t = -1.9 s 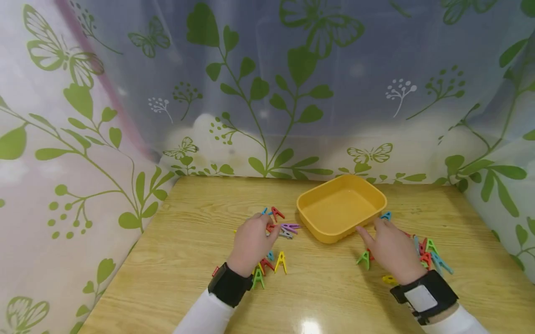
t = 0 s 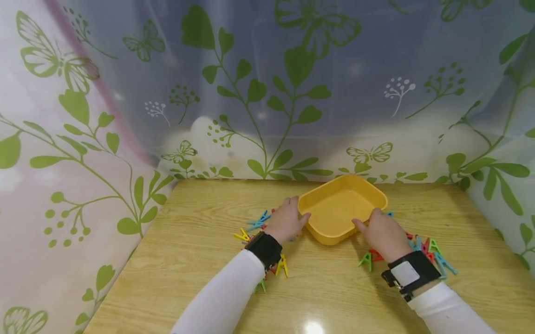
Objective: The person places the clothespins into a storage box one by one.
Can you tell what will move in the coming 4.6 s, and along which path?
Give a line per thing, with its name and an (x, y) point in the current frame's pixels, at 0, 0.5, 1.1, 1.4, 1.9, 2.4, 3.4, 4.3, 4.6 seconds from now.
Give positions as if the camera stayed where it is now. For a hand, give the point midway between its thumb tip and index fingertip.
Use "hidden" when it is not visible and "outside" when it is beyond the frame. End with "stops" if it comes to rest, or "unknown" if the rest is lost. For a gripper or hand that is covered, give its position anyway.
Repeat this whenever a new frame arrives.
yellow plastic storage box: (342, 210) (342, 210) (340, 213) (340, 214) (340, 215) (338, 216) (334, 218) stops
left hand: (302, 203) (302, 206) (303, 213) (306, 218) (304, 220) (305, 225) (304, 235) (302, 221) (303, 223)
right hand: (359, 219) (359, 219) (360, 219) (362, 217) (365, 215) (365, 214) (359, 211) (358, 204) (357, 204)

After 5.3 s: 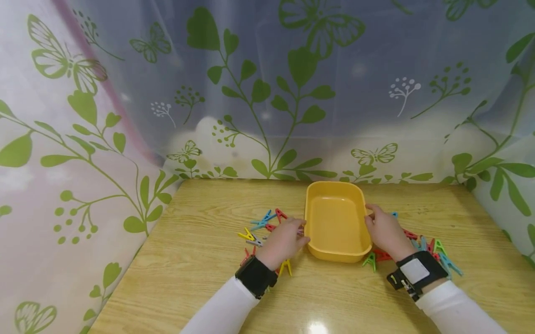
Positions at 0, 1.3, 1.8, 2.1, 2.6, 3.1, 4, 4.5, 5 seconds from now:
yellow plastic storage box: (337, 222) (337, 232) stops
red clothespin: (382, 255) (382, 255) (382, 255) (382, 255) (382, 255) (382, 255) (380, 254) (380, 254) (379, 242)
left hand: (306, 227) (305, 238) (304, 241) stops
right hand: (361, 207) (361, 218) (361, 220) (361, 222) (361, 223) (370, 218) (373, 243) (371, 244) (374, 236)

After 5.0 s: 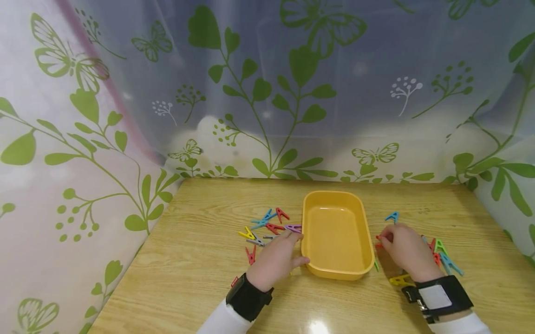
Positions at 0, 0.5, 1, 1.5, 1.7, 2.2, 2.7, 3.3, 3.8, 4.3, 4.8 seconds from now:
red clothespin: (380, 242) (363, 233) (342, 258) (338, 264) (328, 265) stops
green clothespin: (377, 265) (377, 265) (377, 265) (377, 265) (377, 265) (377, 265) (377, 265) (377, 265) (378, 263) (376, 249) (374, 232)
right hand: (375, 235) (357, 227) (335, 252) (333, 259) (333, 259) (335, 253) (363, 235) (371, 250) (370, 256) (375, 251) (377, 236)

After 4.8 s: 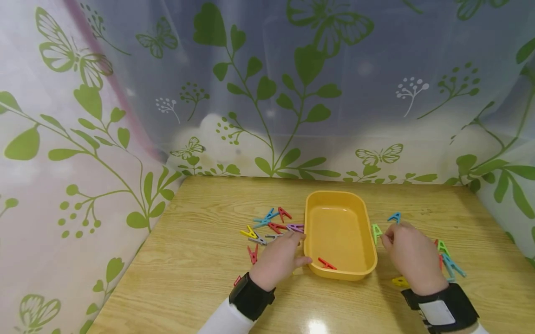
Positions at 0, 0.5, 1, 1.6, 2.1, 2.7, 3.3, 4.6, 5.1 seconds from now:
green clothespin: (377, 232) (352, 247) (341, 261) (344, 268) (349, 266) stops
red clothespin: (402, 246) (402, 246) (402, 246) (402, 246) (402, 246) (402, 246) (402, 246) (394, 244) (393, 236)
right hand: (380, 236) (355, 247) (344, 259) (345, 259) (345, 259) (372, 230) (387, 242) (387, 244) (384, 229)

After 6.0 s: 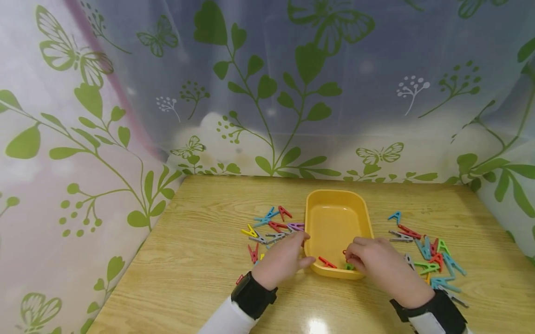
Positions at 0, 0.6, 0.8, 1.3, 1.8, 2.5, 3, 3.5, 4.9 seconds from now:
red clothespin: (348, 253) (349, 262) (349, 262) (354, 263) (357, 269) stops
gray clothespin: (400, 237) (400, 237) (400, 237) (400, 237) (400, 237) (400, 237) (400, 237) (396, 236) (392, 225)
right hand: (343, 258) (344, 260) (344, 260) (343, 260) (352, 245) (384, 233) (387, 237) (389, 238) (386, 228)

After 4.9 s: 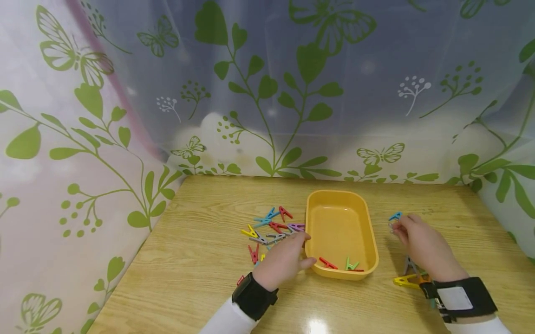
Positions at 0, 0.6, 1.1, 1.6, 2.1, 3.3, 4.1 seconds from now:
gray clothespin: (393, 225) (356, 237) (344, 255) (343, 262) stops
right hand: (387, 229) (353, 240) (343, 256) (343, 262) (342, 262) (384, 232) (421, 232)

